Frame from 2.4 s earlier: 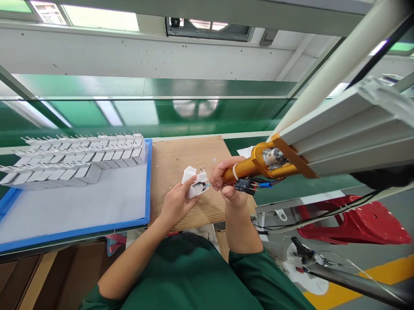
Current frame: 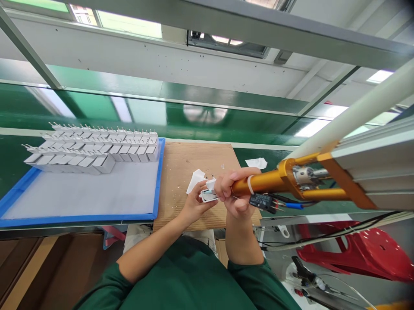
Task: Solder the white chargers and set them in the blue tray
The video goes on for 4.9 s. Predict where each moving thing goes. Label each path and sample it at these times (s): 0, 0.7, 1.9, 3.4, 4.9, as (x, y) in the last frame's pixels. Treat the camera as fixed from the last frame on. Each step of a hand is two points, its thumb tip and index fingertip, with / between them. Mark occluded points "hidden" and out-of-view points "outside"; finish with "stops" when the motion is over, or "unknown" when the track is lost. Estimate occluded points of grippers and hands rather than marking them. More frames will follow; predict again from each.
orange pen-shaped dispensing tool: (264, 183) (264, 182) (260, 164) (235, 119) (235, 119)
white charger: (209, 193) (209, 193) (191, 198) (180, 202) (170, 210)
left hand: (219, 203)/(211, 183) (219, 203)/(210, 183) (197, 204)/(186, 194) (183, 212)/(181, 198) (168, 210)/(173, 194)
right hand: (237, 207)/(234, 181) (237, 206)/(236, 180) (242, 173)/(248, 160) (199, 196)/(194, 191) (184, 211)/(181, 203)

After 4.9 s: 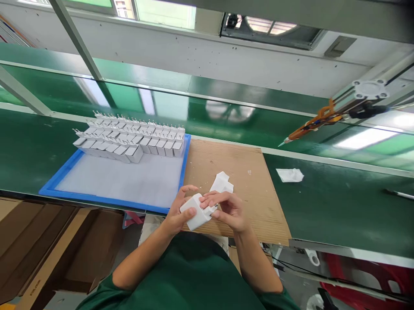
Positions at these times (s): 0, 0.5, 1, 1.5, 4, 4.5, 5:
white charger: (197, 212) (160, 176) (155, 184) (144, 156) hidden hidden hidden
left hand: (194, 211)/(198, 194) (164, 183)/(157, 180) (148, 194)/(152, 186) (150, 170)/(148, 158) outside outside outside/(30, 309)
right hand: (212, 215)/(211, 207) (175, 193)/(178, 174) (155, 187)/(155, 176) (148, 157)/(148, 148) (147, 161)/(149, 149) (94, 237)/(93, 227) (89, 211)/(95, 210)

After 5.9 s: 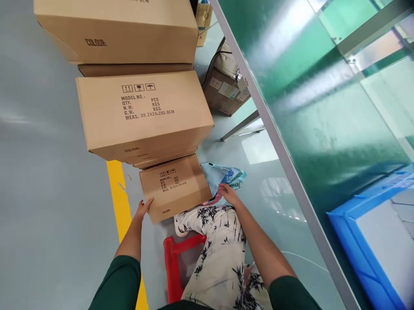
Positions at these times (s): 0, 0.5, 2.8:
flat brown cardboard box: (175, 187) (172, 186) outside
right hand: (217, 186)/(218, 186) (227, 197)/(225, 192) unknown

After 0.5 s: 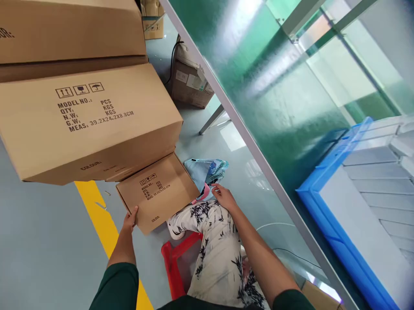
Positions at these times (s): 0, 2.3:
flat brown cardboard box: (157, 192) outside

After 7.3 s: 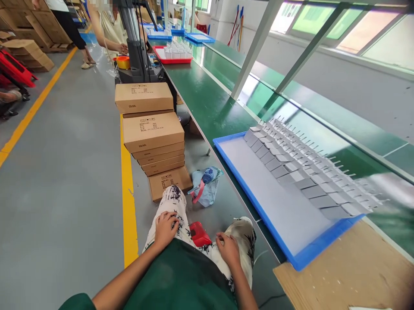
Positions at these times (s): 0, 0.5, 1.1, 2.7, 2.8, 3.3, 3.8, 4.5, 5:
flat brown cardboard box of chargers: (170, 183) (170, 183) (170, 183) (170, 183) (170, 183) (174, 178) (174, 180) (175, 176) (178, 173)
left hand: (177, 222)/(179, 224) (176, 222)/(178, 224) (176, 223)/(178, 224) (152, 187)/(153, 190) (154, 187)/(154, 189) (157, 179)/(159, 181) (159, 176)/(162, 180) (158, 173)/(162, 178) (159, 173)/(161, 176)
right hand: (218, 238)/(215, 237) (219, 240)/(216, 238) (219, 241)/(215, 239) (188, 188)/(189, 188) (183, 177)/(185, 177) (187, 167)/(188, 167) unknown

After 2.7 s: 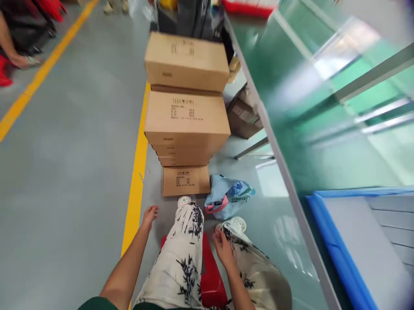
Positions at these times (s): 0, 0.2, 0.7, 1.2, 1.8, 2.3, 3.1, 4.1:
flat brown cardboard box of chargers: (186, 180) (186, 180) (187, 178) (187, 179) (189, 178) (196, 180) (194, 117) (197, 115)
left hand: (158, 202)/(159, 205) (161, 193)/(160, 195) (167, 176)/(169, 178) (170, 173)/(173, 178) (171, 169)/(174, 176) (172, 175)/(173, 178) (160, 108)/(165, 111) (162, 159)/(164, 157)
right hand: (211, 232)/(211, 228) (204, 197)/(205, 194) (208, 172)/(209, 171) unknown

